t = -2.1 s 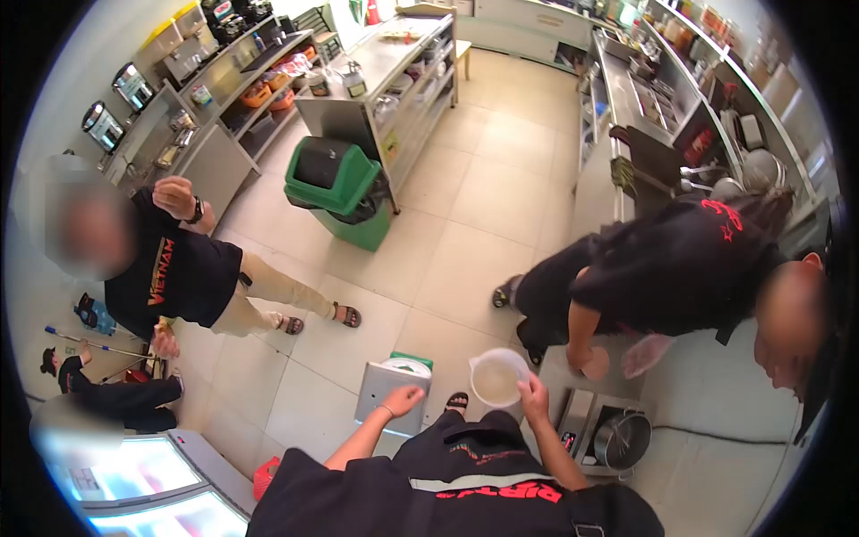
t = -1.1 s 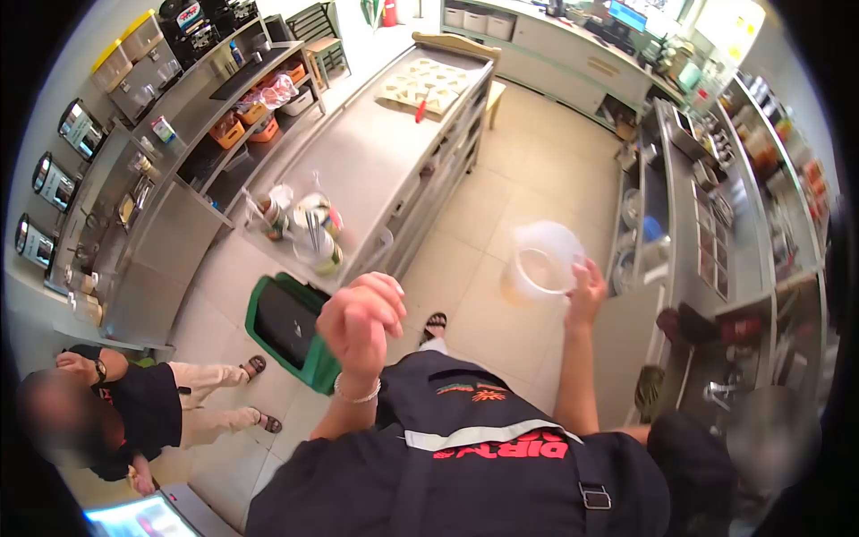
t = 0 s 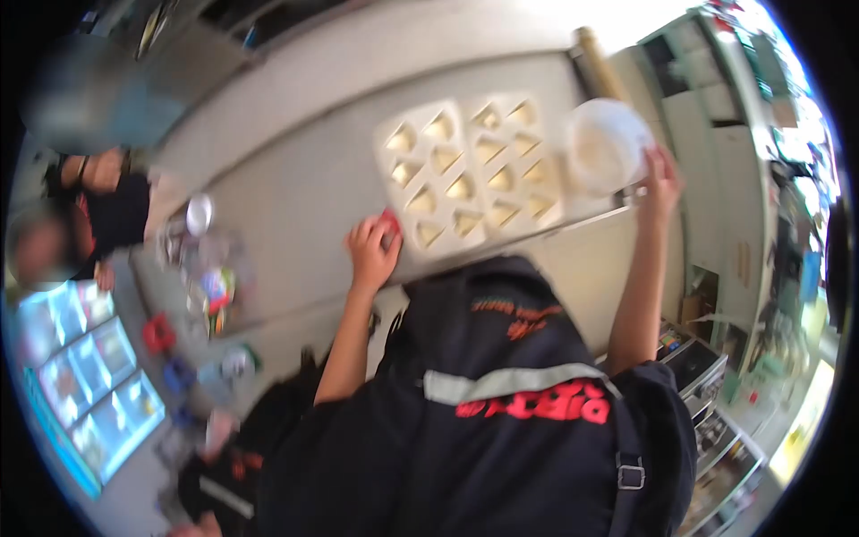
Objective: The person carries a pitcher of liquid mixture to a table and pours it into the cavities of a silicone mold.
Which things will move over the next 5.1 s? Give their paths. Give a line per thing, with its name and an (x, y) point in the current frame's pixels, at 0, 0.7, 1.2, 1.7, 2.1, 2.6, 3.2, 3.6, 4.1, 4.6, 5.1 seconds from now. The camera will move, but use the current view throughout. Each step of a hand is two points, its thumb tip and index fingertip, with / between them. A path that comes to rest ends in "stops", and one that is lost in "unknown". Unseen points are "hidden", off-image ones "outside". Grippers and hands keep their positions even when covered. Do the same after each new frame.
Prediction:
translucent plastic pitcher: (607, 146) (599, 128) (608, 128) (608, 128) (598, 124) (592, 121) (594, 124) (593, 124) (595, 125) (609, 121) (614, 125)
small red-handled knife: (389, 223) (389, 223) (384, 214) (377, 208) (373, 190) (352, 199) (354, 200) (353, 199) (353, 200) (365, 189) (477, 132)
left hand: (399, 234)/(390, 231) (363, 208)/(355, 213) (386, 218)/(374, 212) (381, 213)/(369, 208) (378, 195)/(368, 189) (357, 200)/(349, 197) (358, 201)/(348, 198) (360, 201)/(351, 198) (359, 201)/(350, 198) (361, 192)/(353, 186) (462, 137)/(467, 129)
right hand: (645, 150)/(645, 142) (632, 122)/(630, 114) (629, 147)/(638, 113) (620, 145)/(635, 109) (607, 144)/(624, 106) (603, 141)/(620, 102) (605, 143)/(622, 106) (605, 144)/(622, 105) (608, 145)/(624, 107) (625, 138)/(640, 106) (638, 146)/(650, 110)

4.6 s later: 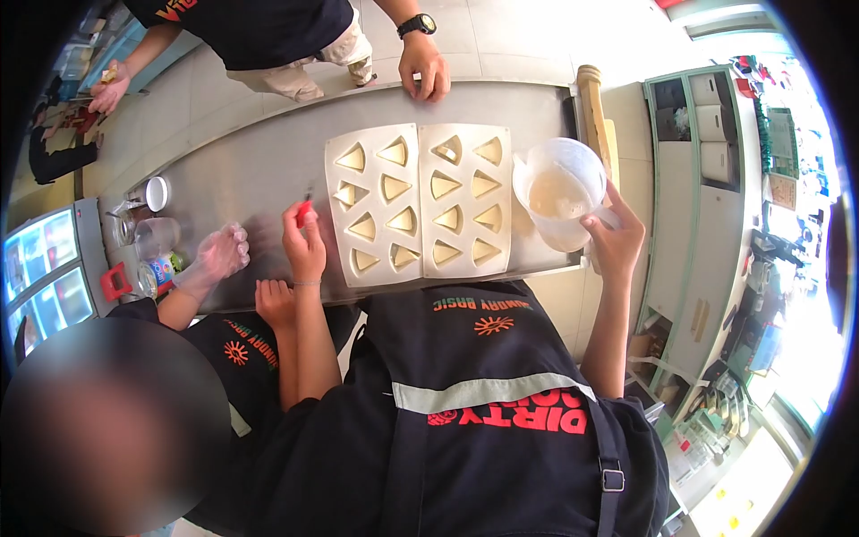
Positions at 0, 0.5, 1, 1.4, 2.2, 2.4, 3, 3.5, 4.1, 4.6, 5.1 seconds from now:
translucent plastic pitcher: (562, 187) (565, 194) (539, 213) (538, 211) (543, 213) (543, 214) (504, 207) (496, 205) (499, 204) (509, 214) (507, 239)
small red-handled knife: (305, 209) (415, 176) (421, 192) (400, 189) (402, 192) (401, 193) (395, 197) (394, 198) (396, 198) (397, 198) (412, 231)
left hand: (301, 211)/(295, 202) (402, 177)/(408, 169) (409, 199)/(415, 188) (385, 199)/(389, 185) (387, 202)/(390, 186) (387, 202)/(391, 188) (380, 204)/(383, 192) (382, 205)/(384, 192) unknown
right hand: (572, 212)/(604, 176) (581, 225)/(613, 184) (546, 249)/(577, 200) (545, 245)/(577, 196) (550, 248)/(583, 199) (552, 251)/(585, 198) (516, 247)/(548, 188) (510, 242)/(542, 181) (511, 242)/(543, 183) (523, 252)/(552, 192) (523, 280)/(549, 217)

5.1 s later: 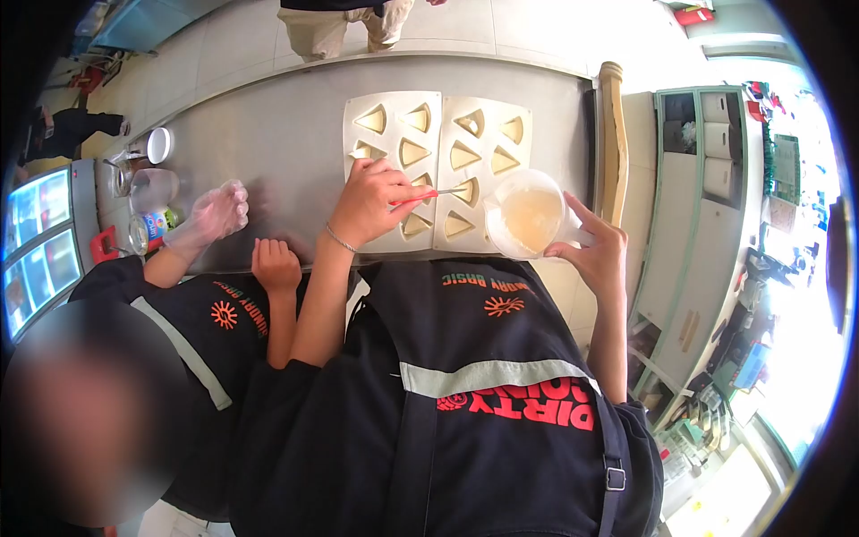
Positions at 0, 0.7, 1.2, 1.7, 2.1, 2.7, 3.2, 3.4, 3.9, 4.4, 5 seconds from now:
translucent plastic pitcher: (526, 212) (523, 215) (523, 213) (518, 214) (518, 216) (519, 217) (518, 216) (521, 216) (545, 214) (581, 224) (572, 226)
small red-handled knife: (429, 195) (448, 213) (449, 219) (444, 223) (444, 223) (442, 222) (441, 222) (437, 219) (434, 213) (474, 222) (491, 223)
left hand: (418, 199)/(426, 193) (445, 219)/(457, 208) (446, 219)/(452, 212) (443, 222)/(457, 212) (442, 223)/(457, 211) (441, 223)/(455, 212) (442, 222)/(452, 212) (436, 222)/(450, 209) (431, 219)/(446, 205) (473, 228)/(490, 217) (485, 221)/(502, 212)
right hand: (540, 254)/(568, 195) (537, 256)/(564, 197) (535, 254)/(563, 195) (531, 253)/(559, 194) (530, 253)/(558, 194) (532, 254)/(559, 195) (532, 254)/(560, 196) (534, 255)/(561, 196) (557, 255)/(589, 199) (595, 262)/(625, 217) (579, 265)/(611, 217)

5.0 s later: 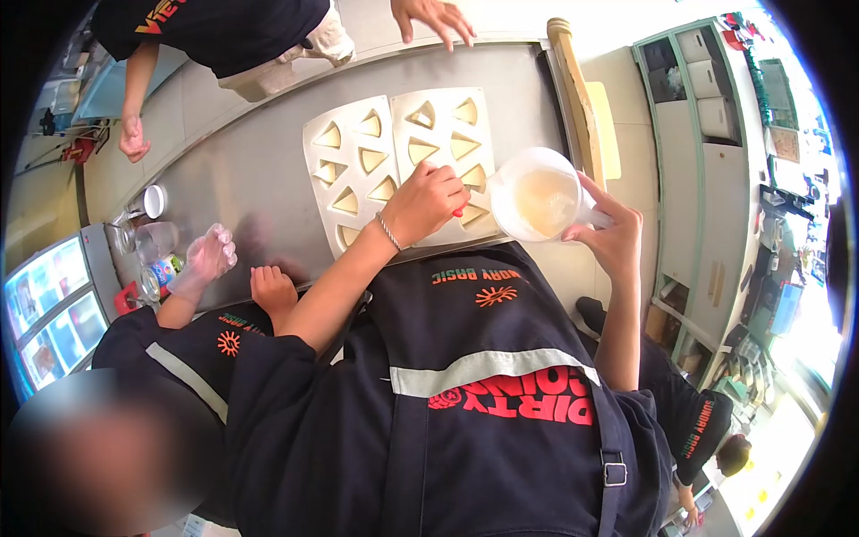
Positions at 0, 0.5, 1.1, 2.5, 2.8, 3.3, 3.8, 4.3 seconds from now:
translucent plastic pitcher: (537, 195) (529, 191) (528, 191) (531, 192) (540, 188) (562, 187) (535, 162) (484, 121)
small red-handled knife: (459, 211) (452, 217) (451, 217) (447, 219) (447, 211) (436, 190) (399, 143) (383, 123)
left hand: (452, 210)/(467, 197) (448, 210)/(458, 203) (446, 212)/(462, 199) (443, 217)/(460, 202) (446, 212)/(464, 193) (440, 194)/(449, 177) (399, 149)/(407, 135) (390, 125)/(392, 112)
right hand: (553, 235)/(579, 176) (548, 229)/(568, 169) (544, 230)/(563, 166) (547, 230)/(565, 167) (559, 226)/(577, 165) (582, 222)/(604, 170) (554, 194)/(580, 139) (500, 151)/(525, 97)

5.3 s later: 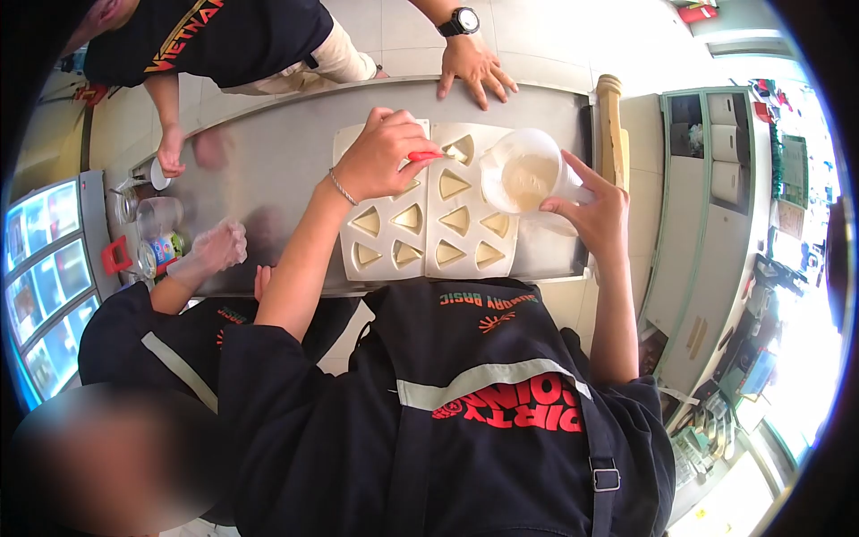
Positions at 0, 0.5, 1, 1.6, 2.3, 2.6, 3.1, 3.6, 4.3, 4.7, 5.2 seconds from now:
translucent plastic pitcher: (523, 173) (518, 167) (520, 165) (519, 165) (521, 165) (525, 166) (537, 169) (592, 187) (593, 207) stops
small red-handled knife: (425, 157) (424, 159) (426, 160) (426, 166) (430, 168) (431, 169) (441, 167) (444, 157) (455, 156) (461, 152) (460, 150)
left hand: (426, 165)/(434, 156) (422, 163)/(432, 156) (423, 164)/(435, 156) (421, 169)/(437, 161) (429, 172)/(441, 163) (431, 170)/(443, 162) (441, 170)/(452, 162) (447, 164)/(455, 156) (459, 158)/(467, 148) (466, 157)/(469, 149) (467, 154)/(468, 149)
right hand: (535, 209)/(565, 154) (528, 201)/(559, 145) (529, 199)/(561, 144) (531, 199)/(561, 143) (531, 197)/(563, 145) (538, 201)/(569, 148) (549, 205)/(582, 152) (619, 211)/(625, 188) (618, 238)/(623, 216) stops

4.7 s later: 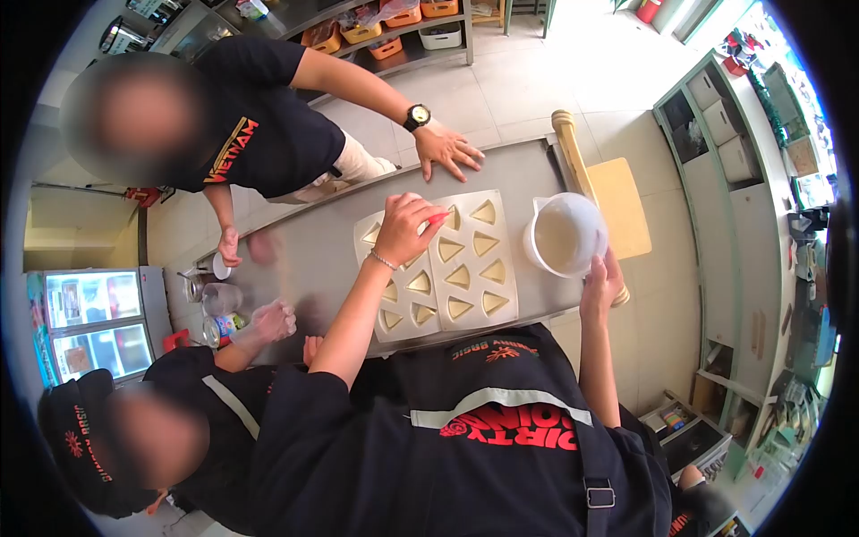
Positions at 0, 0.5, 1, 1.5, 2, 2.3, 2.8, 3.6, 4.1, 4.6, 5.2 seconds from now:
translucent plastic pitcher: (566, 235) (565, 233) (566, 233) (565, 234) (566, 234) (566, 235) (565, 234) (499, 217) (484, 214) (477, 212) (503, 217)
small red-handled knife: (438, 217) (438, 217) (429, 224) (430, 226) (432, 222) (429, 220) (434, 220) (422, 221) (422, 222) (422, 225) (415, 226)
left hand: (443, 221)/(444, 214) (444, 219)/(443, 214) (435, 226)/(436, 218) (435, 228)/(435, 220) (437, 225)/(439, 218) (434, 223)/(435, 215) (438, 224)/(439, 216) (428, 223)/(427, 217) (428, 225)/(428, 218) (428, 228)/(427, 220) (423, 229)/(422, 221)
right hand: (594, 253)/(600, 232) (594, 253)/(599, 231) (595, 254)/(597, 233) (594, 254)/(599, 233) (594, 253)/(600, 232) (594, 255)/(599, 233) (593, 253)/(601, 231) (514, 215)/(534, 191) (494, 213)/(519, 186) (482, 212)/(510, 185) (520, 206)/(537, 186)

